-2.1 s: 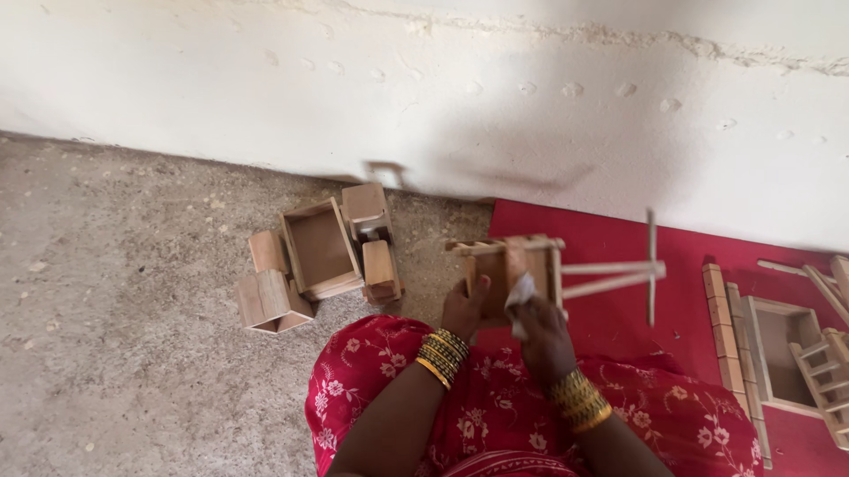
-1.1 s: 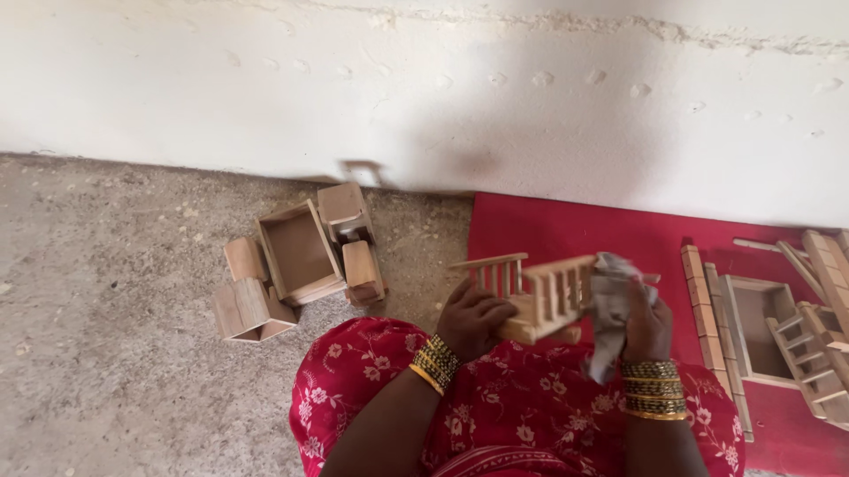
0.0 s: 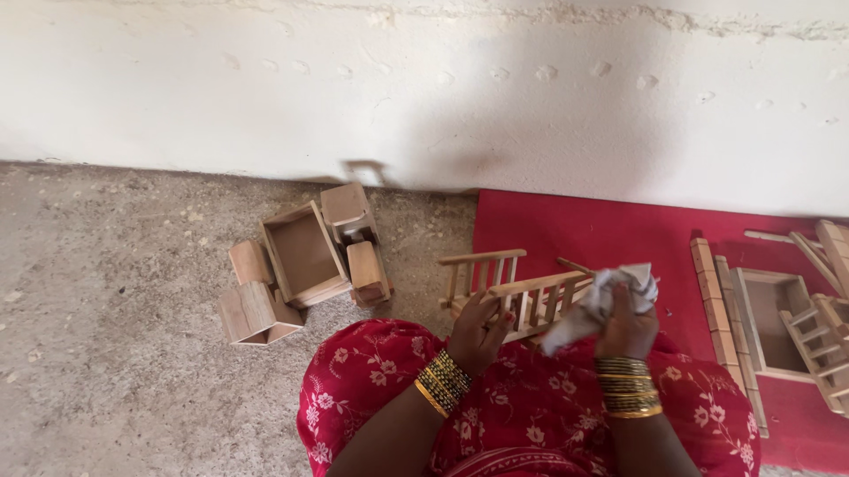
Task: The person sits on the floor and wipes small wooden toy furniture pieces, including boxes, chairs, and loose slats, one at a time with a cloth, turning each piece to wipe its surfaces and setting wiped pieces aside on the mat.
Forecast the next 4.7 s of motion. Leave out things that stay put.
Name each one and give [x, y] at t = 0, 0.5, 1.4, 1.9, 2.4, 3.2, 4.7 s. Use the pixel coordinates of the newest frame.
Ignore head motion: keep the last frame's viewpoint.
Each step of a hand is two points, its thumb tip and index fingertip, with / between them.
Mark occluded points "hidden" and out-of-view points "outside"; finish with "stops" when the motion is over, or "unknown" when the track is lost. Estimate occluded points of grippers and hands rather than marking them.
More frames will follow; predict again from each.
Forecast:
wooden toy cart with railings: [515, 298] [508, 288] [492, 272] [488, 281] [490, 283] [494, 285] [407, 244]
grey wiping cloth: [608, 297] [521, 315] [460, 277] [474, 275] [553, 263] [538, 290] [587, 315]
left hand: [510, 315]/[512, 311] [498, 308]/[503, 298] [483, 312]/[484, 307] [491, 320]/[493, 314] [489, 319]/[492, 313] [494, 323]/[495, 317] [408, 257]/[405, 253]
right hand: [626, 285]/[615, 282] [526, 326]/[526, 318] [479, 283]/[475, 274] [487, 274]/[485, 267] [565, 254]/[570, 251] [546, 300]/[542, 293] [597, 311]/[603, 304]

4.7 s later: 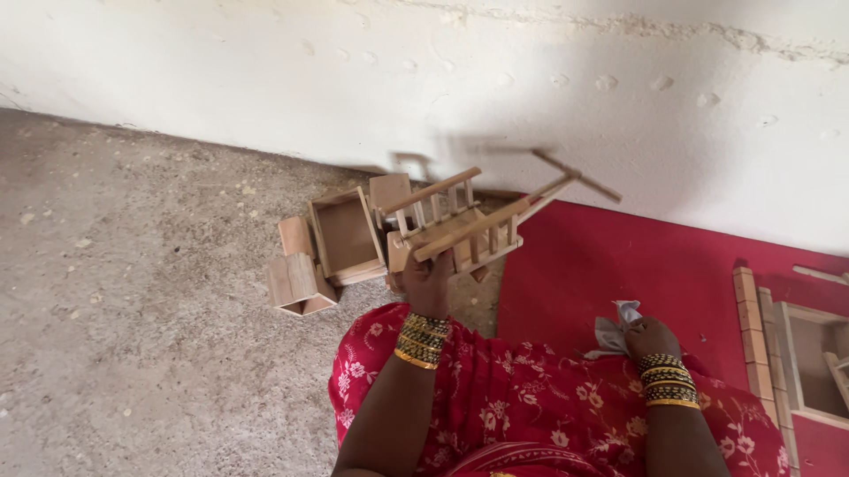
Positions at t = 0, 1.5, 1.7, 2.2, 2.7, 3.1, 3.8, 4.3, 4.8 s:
wooden toy cart with railings: [448, 236] [240, 337] [243, 340] [258, 337] stops
grey wiping cloth: [616, 331] [605, 337] [610, 327] [746, 357] [745, 361] [709, 372] [521, 304] [552, 318] [502, 293]
orange-brown notched wooden slat: [753, 338] [753, 338] [753, 338] [753, 338] [772, 312] [732, 305] [563, 301] [549, 302] [559, 306]
left hand: [447, 249]/[445, 245] [268, 323]/[257, 333] [275, 324]/[266, 333] [257, 326]/[228, 334] [441, 273]/[427, 252] [483, 286]/[478, 275] [484, 267]/[503, 273] [474, 266]/[491, 274] [479, 276]/[499, 280]
right hand: [626, 328]/[633, 322] [620, 336]/[622, 331] [629, 316]/[636, 314] [756, 336]/[781, 346] [723, 339]/[773, 354] [698, 356]/[731, 354] [514, 314]/[513, 294] [547, 328]/[548, 318] [488, 299]/[494, 284]

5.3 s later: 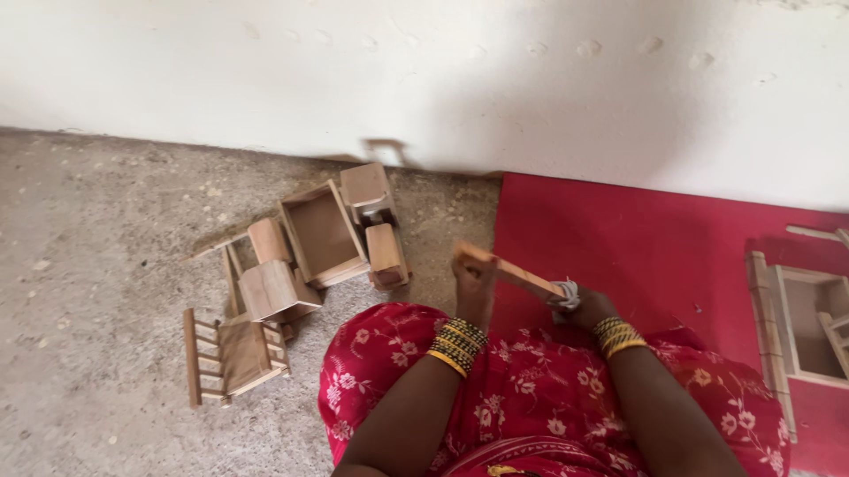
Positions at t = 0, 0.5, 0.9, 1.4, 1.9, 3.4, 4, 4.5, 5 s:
grey wiping cloth: [566, 298] [522, 310] [533, 308] [661, 273] [737, 332] [569, 268] [562, 287] [489, 282] [565, 309]
orange-brown notched wooden slat: [524, 278] [425, 242] [312, 225] [314, 237] [317, 236] [320, 249] stops
dull brown notched wooden slat: [771, 342] [771, 342] [771, 342] [771, 342] [770, 312] [526, 287] [534, 289] [548, 305] [524, 292]
left hand: [495, 260]/[478, 248] [454, 235]/[458, 241] [339, 245]/[317, 251] [335, 239]/[314, 227] [357, 230]/[329, 212] [459, 233]/[470, 228] [460, 239]/[474, 225] [487, 274]/[495, 229] [478, 250]/[476, 229]
right hand: [548, 319]/[558, 301] [513, 320]/[495, 306] [523, 309]/[528, 297] [659, 278]/[634, 248] [730, 332]/[728, 310] [552, 289]/[554, 276] [550, 317]/[549, 304] [484, 301]/[486, 280] [547, 325]/[555, 315]

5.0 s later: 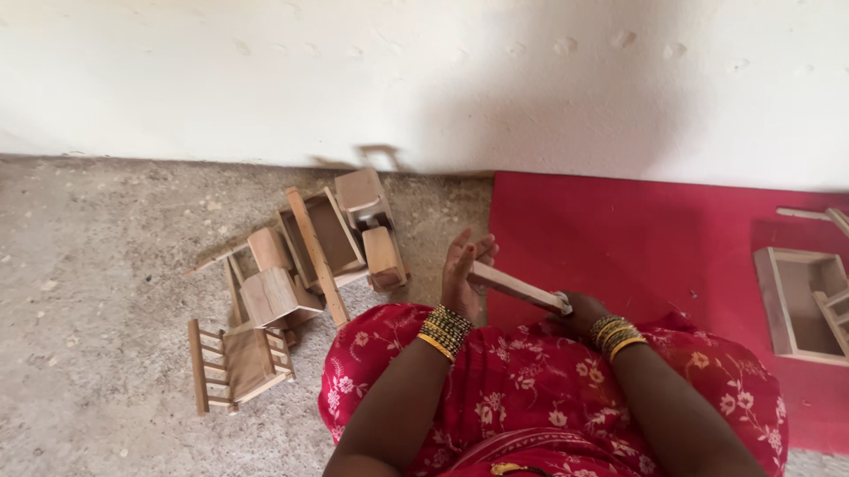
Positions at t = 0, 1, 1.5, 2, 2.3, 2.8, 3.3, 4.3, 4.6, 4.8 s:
grey wiping cloth: [564, 303] [541, 301] [555, 297] [801, 298] [773, 328] [673, 296] [712, 255] [734, 285] [834, 292] outside
dull brown notched wooden slat: [520, 288] [327, 189] [327, 238] [333, 251] stops
wooden toy cart with grey-streaked bed: [836, 318] [836, 318] [836, 318] [836, 318] [836, 318] [836, 318] [836, 318] [794, 308] [806, 310] outside
shallow wooden tray box: [801, 302] [801, 302] [801, 302] [801, 302] [803, 302] [717, 274] [679, 270] stops
left hand: [472, 248]/[471, 229] [369, 213]/[351, 214] [331, 242]/[316, 246] [388, 232]/[377, 220] [403, 235]/[394, 227] [411, 235]/[404, 227] [409, 234]/[403, 227] [410, 234]/[404, 228] [416, 233]/[408, 225] [423, 233]/[416, 224]
right hand: [547, 321]/[555, 310] [527, 311]/[532, 308] [540, 303]/[548, 297] [771, 303]/[792, 310] [742, 339]/[756, 350] [660, 300]/[671, 302] [697, 249]/[704, 259] [727, 281]/[753, 283] [823, 287]/[839, 297] outside

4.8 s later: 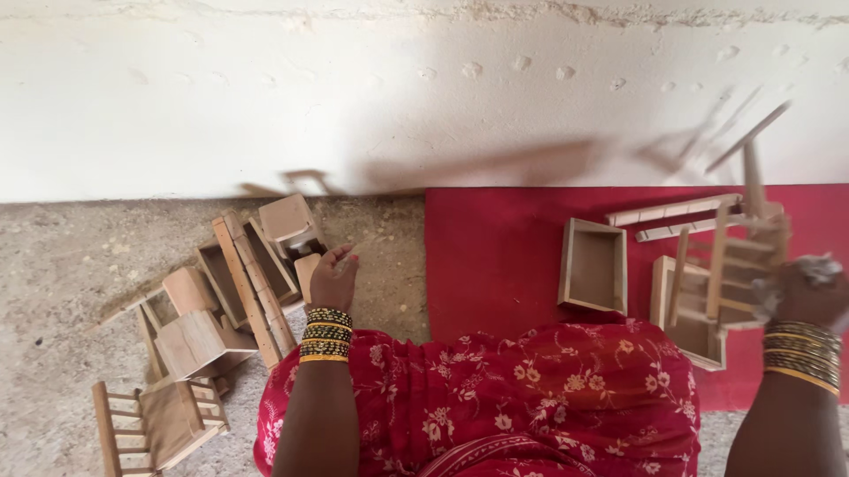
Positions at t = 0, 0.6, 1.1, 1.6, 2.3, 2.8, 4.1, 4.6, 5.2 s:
grey wiping cloth: [803, 276] [558, 280] [547, 279] [469, 278] [475, 290] [481, 276] [509, 294] [495, 333] [494, 290]
wooden toy cart with grey-streaked bed: [734, 269] [483, 287] [459, 296] [463, 289] [471, 288] [470, 286] [472, 293] stops
left hand: [357, 255]/[349, 248] [470, 295]/[461, 266] [458, 306]/[434, 272] [455, 309]/[442, 271] [463, 315]/[451, 274] [461, 314]/[454, 272] [466, 322]/[459, 273] [462, 315]/[465, 274] [475, 325]/[479, 280]
right hand: [793, 268]/[785, 274] [550, 268]/[541, 265] [545, 262]/[550, 262] [456, 313]/[462, 304] [470, 302]/[475, 270] [463, 295]/[471, 278] [524, 317]/[525, 308] [506, 346]/[501, 337] [492, 303]/[493, 298]

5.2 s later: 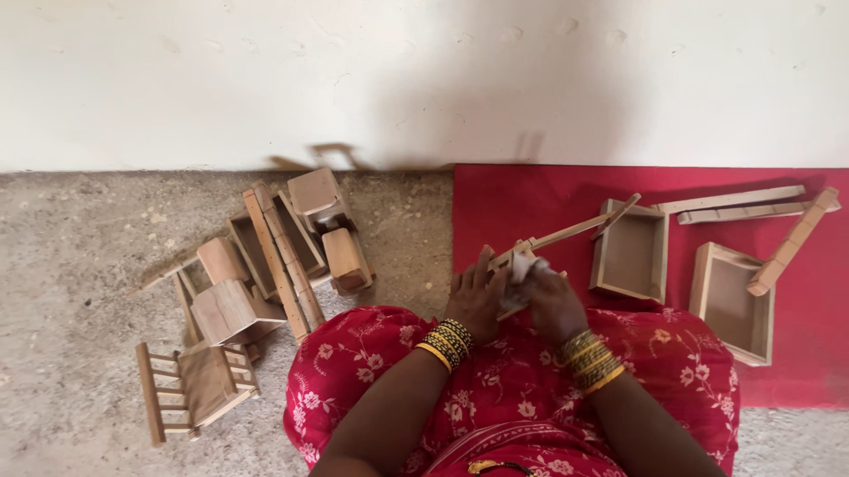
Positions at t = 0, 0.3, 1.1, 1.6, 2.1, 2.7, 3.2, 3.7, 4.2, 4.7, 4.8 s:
grey wiping cloth: [524, 272] [566, 224] [567, 232] [651, 227] [529, 233] [544, 232] [554, 300] [553, 289] stops
wooden toy cart with grey-streaked bed: [515, 276] [520, 278] [515, 274] [508, 253] [493, 257] [501, 256] [498, 259] [399, 220] [285, 261] [294, 256] [294, 256]
left hand: [502, 306]/[508, 261] [507, 316]/[506, 258] [512, 311]/[485, 247] [498, 290]/[502, 247] [508, 298]/[531, 277] [506, 301]/[532, 278] [497, 291]/[517, 259] [387, 239]/[335, 208] [255, 271]/[249, 272] [250, 245]/[227, 255] [232, 244]/[212, 254]
right hand: [521, 285]/[522, 280] [576, 237]/[568, 229] [560, 245]/[563, 241] [658, 226]/[662, 222] [553, 241]/[543, 249] [551, 224]/[548, 226] [568, 299]/[567, 297] [570, 288]/[558, 281] [568, 286]/[556, 279] [570, 294]/[571, 293] [571, 295]/[567, 293]

